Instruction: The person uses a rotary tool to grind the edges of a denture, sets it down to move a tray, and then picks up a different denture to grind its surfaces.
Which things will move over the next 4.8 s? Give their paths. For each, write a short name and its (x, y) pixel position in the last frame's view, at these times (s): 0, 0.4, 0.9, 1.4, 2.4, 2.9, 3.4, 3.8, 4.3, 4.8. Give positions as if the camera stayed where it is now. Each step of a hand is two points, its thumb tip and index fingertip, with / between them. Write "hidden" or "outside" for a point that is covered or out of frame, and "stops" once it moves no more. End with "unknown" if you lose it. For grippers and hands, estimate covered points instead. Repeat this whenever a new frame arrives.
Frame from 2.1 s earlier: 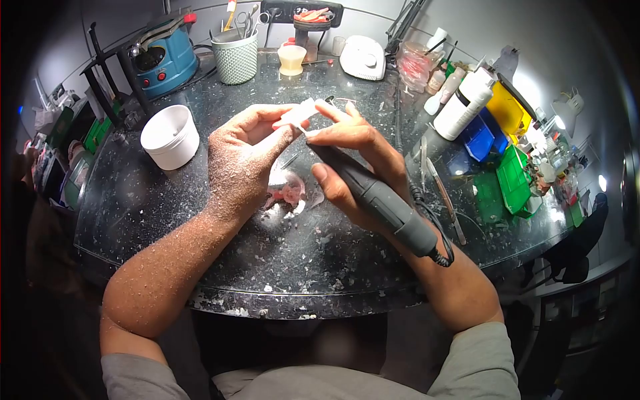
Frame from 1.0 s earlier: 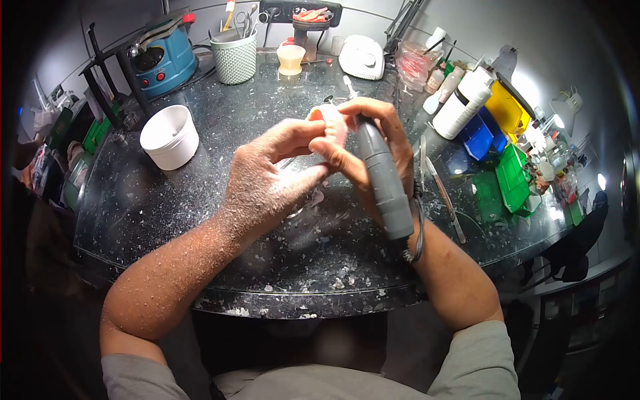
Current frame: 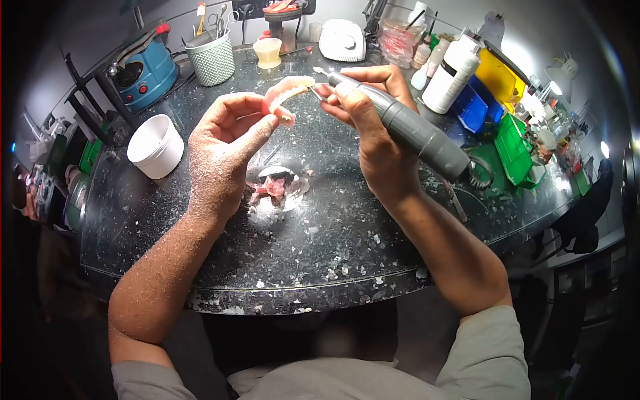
pink denture: (286, 92) (292, 97) (294, 102) (291, 106) (289, 109) (287, 107) (279, 103) (284, 103) (281, 109) (285, 111)
gray rotary tool: (400, 120) (408, 121) (407, 122) (403, 125) (389, 136) (381, 141) (394, 129) (395, 126) (386, 132) (371, 146)
left hand: (277, 118)/(269, 97) (288, 127)/(283, 100) (287, 133)/(282, 106) (287, 137)/(281, 109) (287, 135)/(281, 112) (289, 132)/(283, 111) (273, 127)/(269, 97) (278, 125)/(269, 103) (279, 127)/(272, 104) (286, 129)/(274, 107)
right hand: (347, 84)/(349, 74) (351, 87)/(348, 85) (348, 92)/(346, 86) (340, 95)/(339, 89) (326, 104)/(331, 88) (317, 111)/(329, 91) (329, 98)/(334, 88) (331, 97)/(338, 94) (323, 106)/(322, 92) (304, 120)/(317, 95)

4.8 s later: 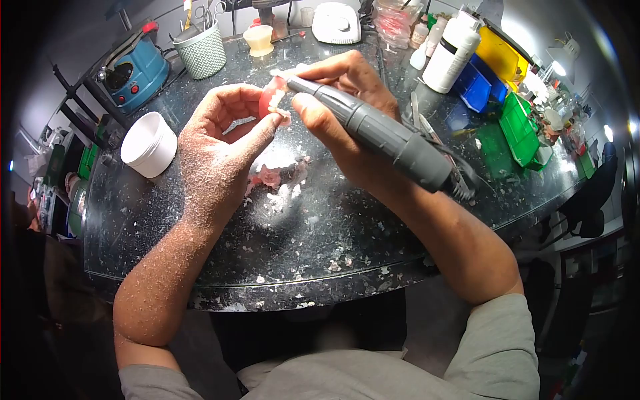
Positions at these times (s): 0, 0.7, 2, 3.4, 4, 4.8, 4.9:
pink denture: (273, 95) (278, 88) (273, 83) (272, 110) (273, 100) (271, 106) (271, 106)
gray rotary tool: (368, 127) (376, 120) (388, 110) (365, 125) (384, 118) (374, 127) (374, 127)
left hand: (276, 114)/(262, 93) (275, 112)/(263, 91) (271, 112)/(256, 86) (266, 107)/(251, 73) (274, 109)/(275, 94) (278, 110)/(277, 108) (279, 109)/(277, 108)
right hand: (293, 103)/(306, 75) (307, 88)/(326, 62) (312, 81)/(317, 62) (288, 108)/(294, 72) (315, 84)/(307, 66) (302, 100)/(297, 80) (300, 101)/(296, 81)

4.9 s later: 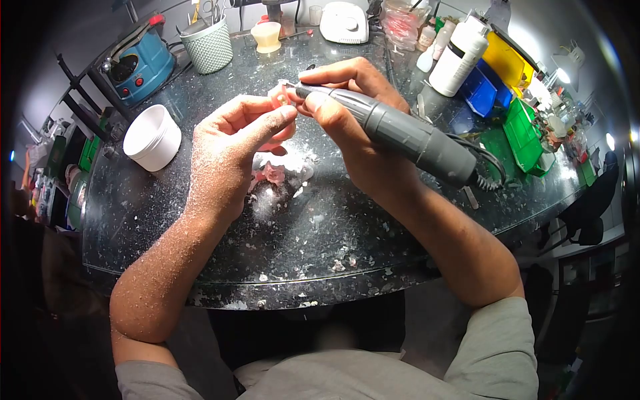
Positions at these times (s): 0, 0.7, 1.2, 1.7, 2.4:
pink denture: (281, 102) (279, 111) (276, 118) (275, 115) (272, 114)
gray rotary tool: (385, 127) (364, 146) (361, 156) (357, 158) (355, 162)
left hand: (289, 105)/(286, 105) (280, 114)/(276, 109) (276, 113)/(273, 111) stops
right hand: (312, 98)/(308, 78) (291, 128)/(299, 91) (290, 135)/(291, 102) (296, 133)/(290, 102) (294, 135)/(286, 103)

